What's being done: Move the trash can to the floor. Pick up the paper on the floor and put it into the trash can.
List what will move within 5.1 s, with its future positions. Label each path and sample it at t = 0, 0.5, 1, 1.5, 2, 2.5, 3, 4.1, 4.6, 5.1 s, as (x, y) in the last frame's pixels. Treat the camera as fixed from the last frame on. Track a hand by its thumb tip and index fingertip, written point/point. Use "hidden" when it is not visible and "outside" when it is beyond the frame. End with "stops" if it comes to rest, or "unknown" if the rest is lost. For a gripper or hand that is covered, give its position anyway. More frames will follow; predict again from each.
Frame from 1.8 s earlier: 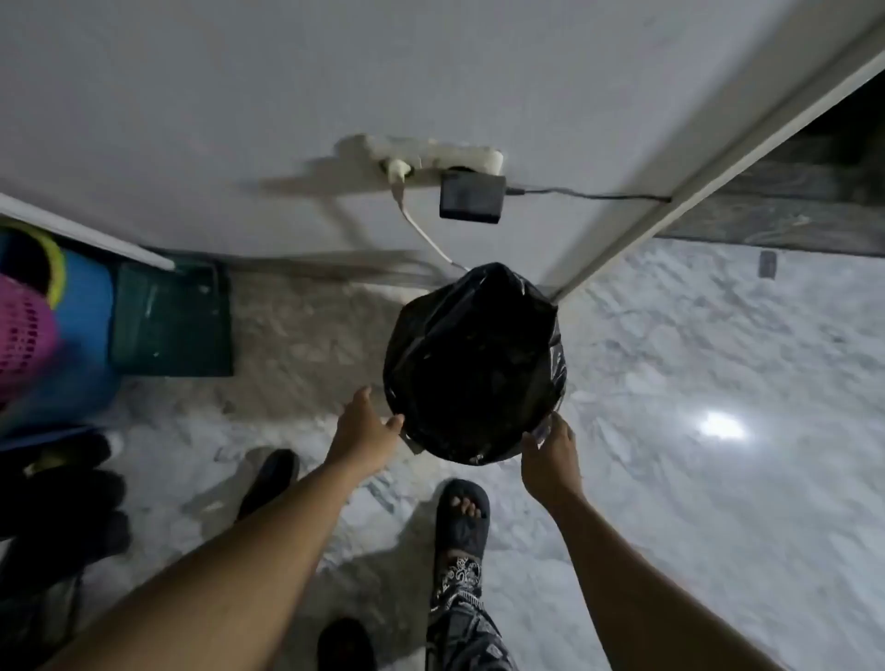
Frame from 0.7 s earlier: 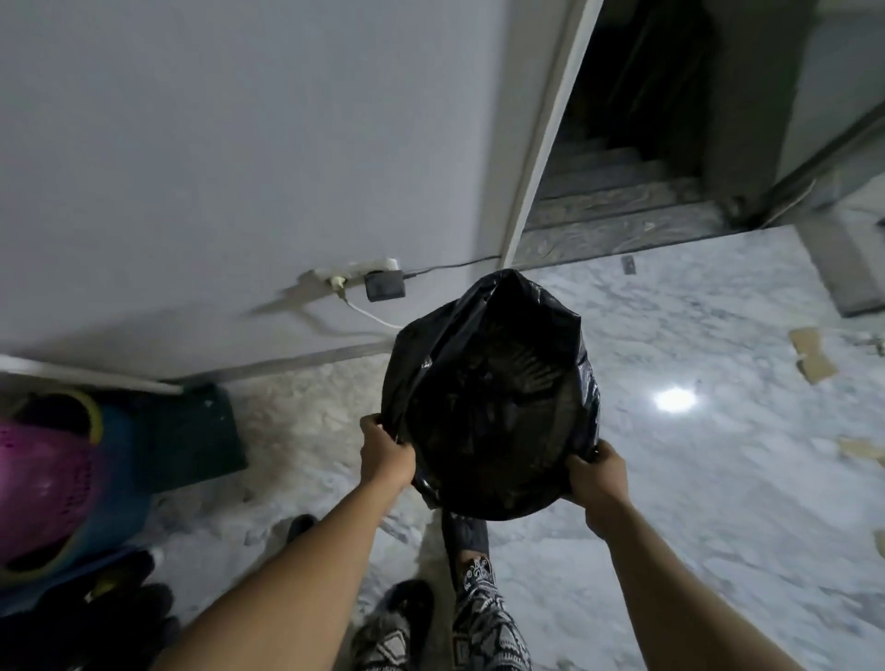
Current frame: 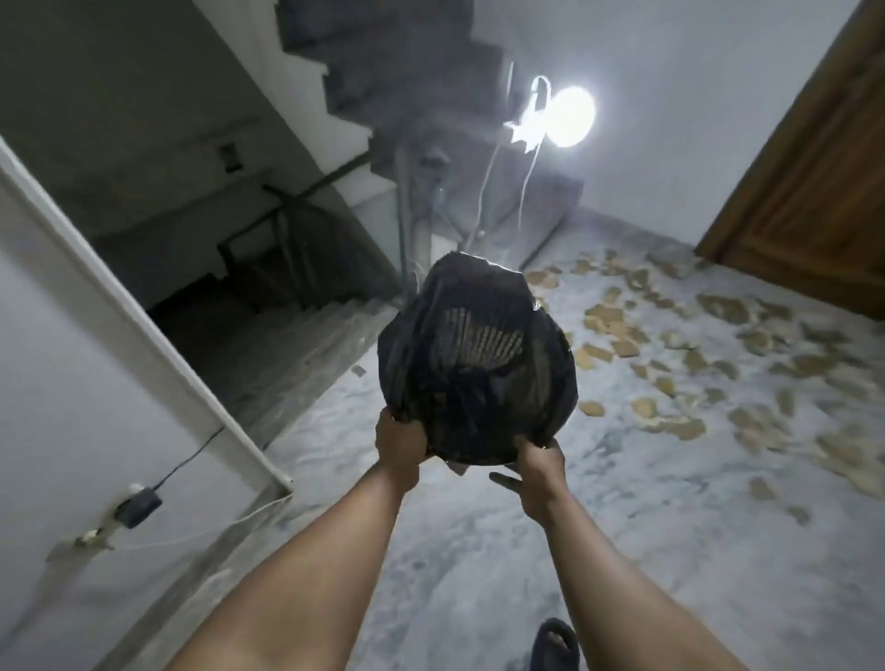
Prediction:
black mesh trash can with liner: (477, 360) (759, 276) (838, 148) (800, 154) (701, 265) (674, 293) (671, 294) (663, 307) stops
bunch of brown cardboard scraps: hidden hidden (594, 405) (594, 405) hidden hidden hidden (603, 403) (647, 415) (626, 397)
bunch of tan cardboard scraps: hidden hidden (644, 413) (644, 413) (644, 413) hidden hidden (644, 404) (681, 429) (661, 405)
left hand: (429, 409)/(416, 402) (713, 308)/(696, 311) (773, 184)/(767, 177) (753, 178)/(752, 175) (671, 275)/(673, 279) (653, 295)/(650, 301) (658, 294)/(659, 295) (605, 403)/(611, 400) (646, 411)/(651, 409) (624, 395)/(624, 394)
right hand: (508, 430)/(519, 425) (797, 339)/(808, 329) (860, 209)/(869, 203) (805, 197)/(807, 191) (711, 292)/(712, 292) (685, 309)/(685, 310) (681, 309)/(682, 307) (639, 396)/(657, 389) (684, 413)/(694, 418) (663, 393)/(668, 395)

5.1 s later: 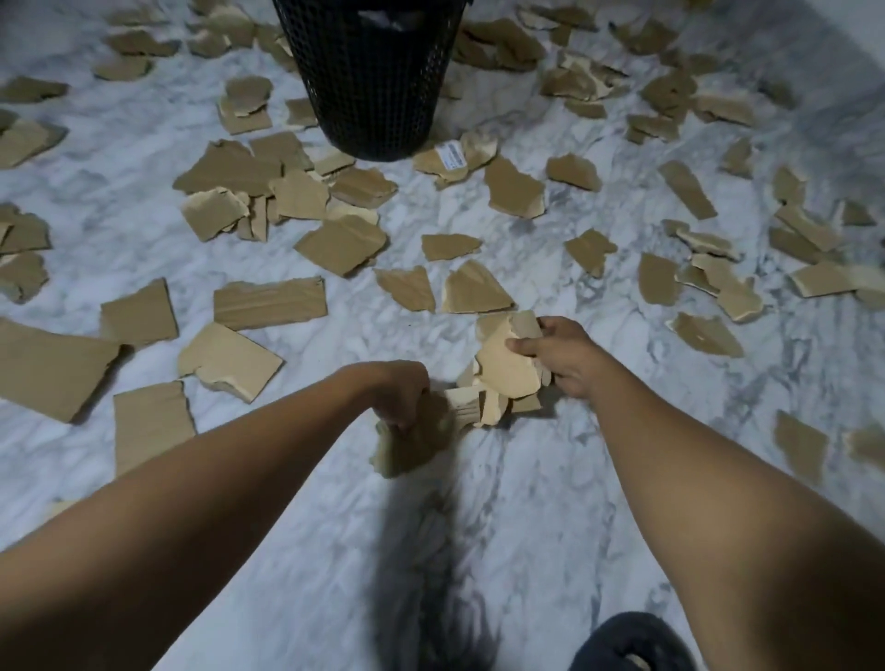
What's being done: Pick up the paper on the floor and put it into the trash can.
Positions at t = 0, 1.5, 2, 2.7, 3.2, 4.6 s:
bunch of brown cardboard scraps: (419, 432) (426, 325) (335, 371) (99, 537) (65, 549) outside
bunch of tan cardboard scraps: (507, 360) (503, 336) (428, 320) (137, 387) (157, 441) (50, 515)
left hand: (407, 425)/(408, 407) (419, 321)/(407, 296) (338, 363)/(320, 371) (28, 535)/(6, 539) outside outside
right hand: (503, 343)/(515, 334) (483, 328)/(510, 314) (410, 311)/(457, 298) (96, 385)/(151, 354) (116, 450)/(168, 390) outside/(24, 464)

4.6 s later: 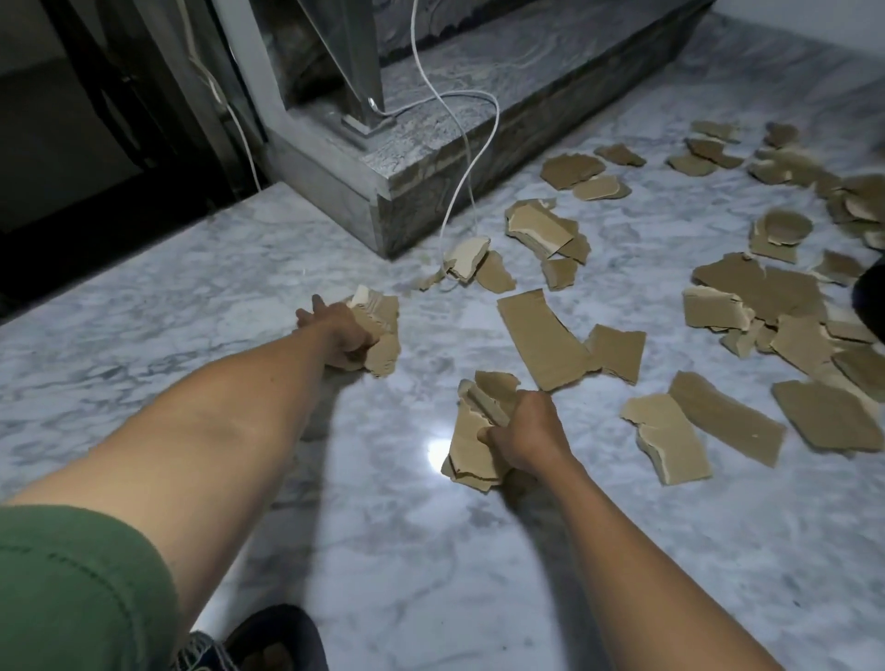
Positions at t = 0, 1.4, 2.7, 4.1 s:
bunch of brown cardboard scraps: (371, 332) (790, 449) outside hidden
bunch of tan cardboard scraps: (481, 432) outside outside hidden
left hand: (376, 338)/(337, 315) (807, 446)/(772, 425) outside outside
right hand: (476, 429)/(512, 398) outside outside outside

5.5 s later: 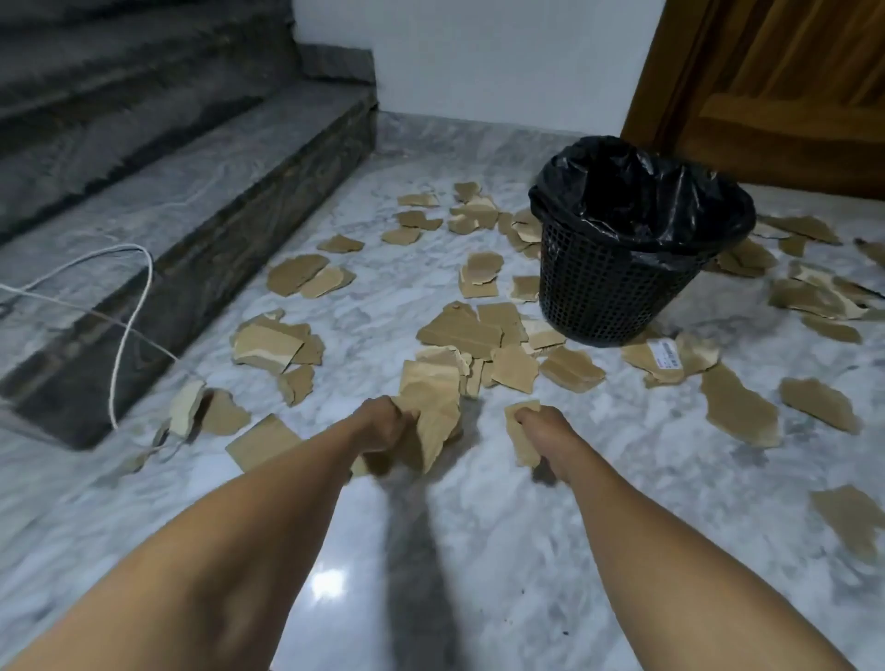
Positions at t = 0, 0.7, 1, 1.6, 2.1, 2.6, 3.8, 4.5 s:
stack of large cardboard scraps: (426, 412) (302, 451) (326, 437) (181, 516) (193, 514) (256, 494) (244, 495) (269, 489)
bunch of small cardboard scraps: (524, 432) (359, 453) (375, 465) (310, 464) (311, 464) (288, 410) (276, 404) (281, 408)
left hand: (419, 407)/(401, 422) (298, 445)/(263, 420) (292, 407)/(293, 392) (182, 492)/(144, 480) (192, 490)/(165, 472) (247, 475)/(225, 461) (233, 472)/(197, 477) (254, 466)/(217, 471)
right hand: (518, 411)/(528, 417) (367, 463)/(375, 435) (355, 466)/(373, 422) (298, 466)/(307, 428) (300, 465)/(308, 430) (282, 403)/(288, 404) (275, 406)/(294, 387) (287, 421)/(297, 385)

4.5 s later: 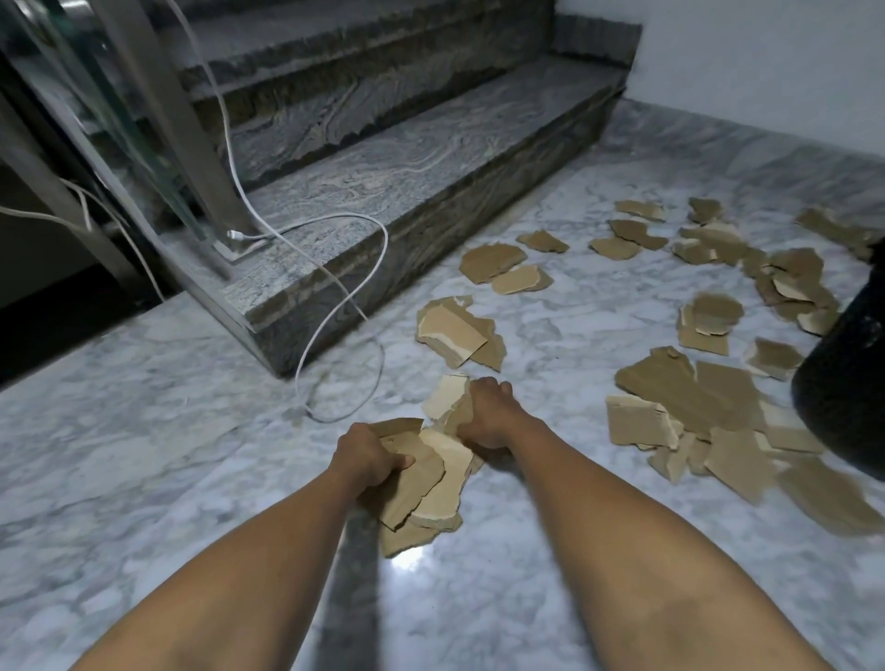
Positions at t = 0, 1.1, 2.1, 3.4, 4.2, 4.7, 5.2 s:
black mesh trash can with liner: (848, 380) (848, 380) (848, 380) (848, 380) outside outside (710, 58)
stack of large cardboard scraps: (419, 484) (462, 356) (500, 439) outside hidden hidden hidden
bunch of small cardboard scraps: (454, 408) (535, 409) (628, 413) outside hidden hidden hidden
left hand: (414, 457)/(378, 445) (475, 345)/(454, 295) (499, 420)/(480, 408) outside outside outside (618, 56)/(624, 50)
right hand: (457, 426)/(472, 388) (528, 404)/(547, 394) (627, 413)/(650, 414) outside outside outside (736, 159)/(758, 146)

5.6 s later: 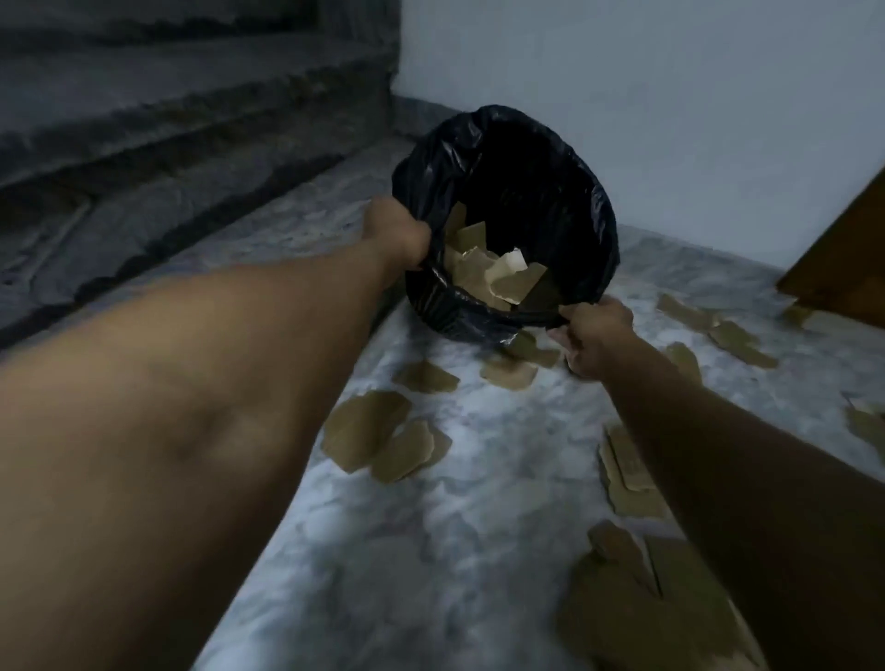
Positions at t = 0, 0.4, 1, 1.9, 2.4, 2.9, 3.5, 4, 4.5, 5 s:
black mesh trash can with liner: (503, 226) (483, 267) (489, 279) stops
large creased cardboard scraps: (622, 609) (622, 609) (627, 616) (587, 610) (594, 663) (560, 606) (585, 584) (583, 603) (547, 536) (611, 532)
bunch of pale cardboard scraps: hidden hidden outside (731, 622) (677, 585) (679, 556) (698, 607) (679, 595) (638, 645) outside
left hand: (423, 226)/(411, 231) (413, 238)/(400, 252) (630, 576)/(585, 534) (640, 638)/(578, 602) outside/(608, 594) (605, 635)/(560, 572) (608, 576)/(589, 572) (612, 614)/(585, 591) (575, 547)/(548, 534) (658, 552)/(616, 521)
right hand: (560, 312)/(571, 299) (576, 263)/(578, 264) (671, 600)/(689, 594) (748, 601)/(758, 604) (676, 577)/(710, 590) (673, 558)/(707, 545) (689, 608)/(732, 617) (681, 616)/(701, 586) (633, 661)/(669, 628) outside/(724, 670)

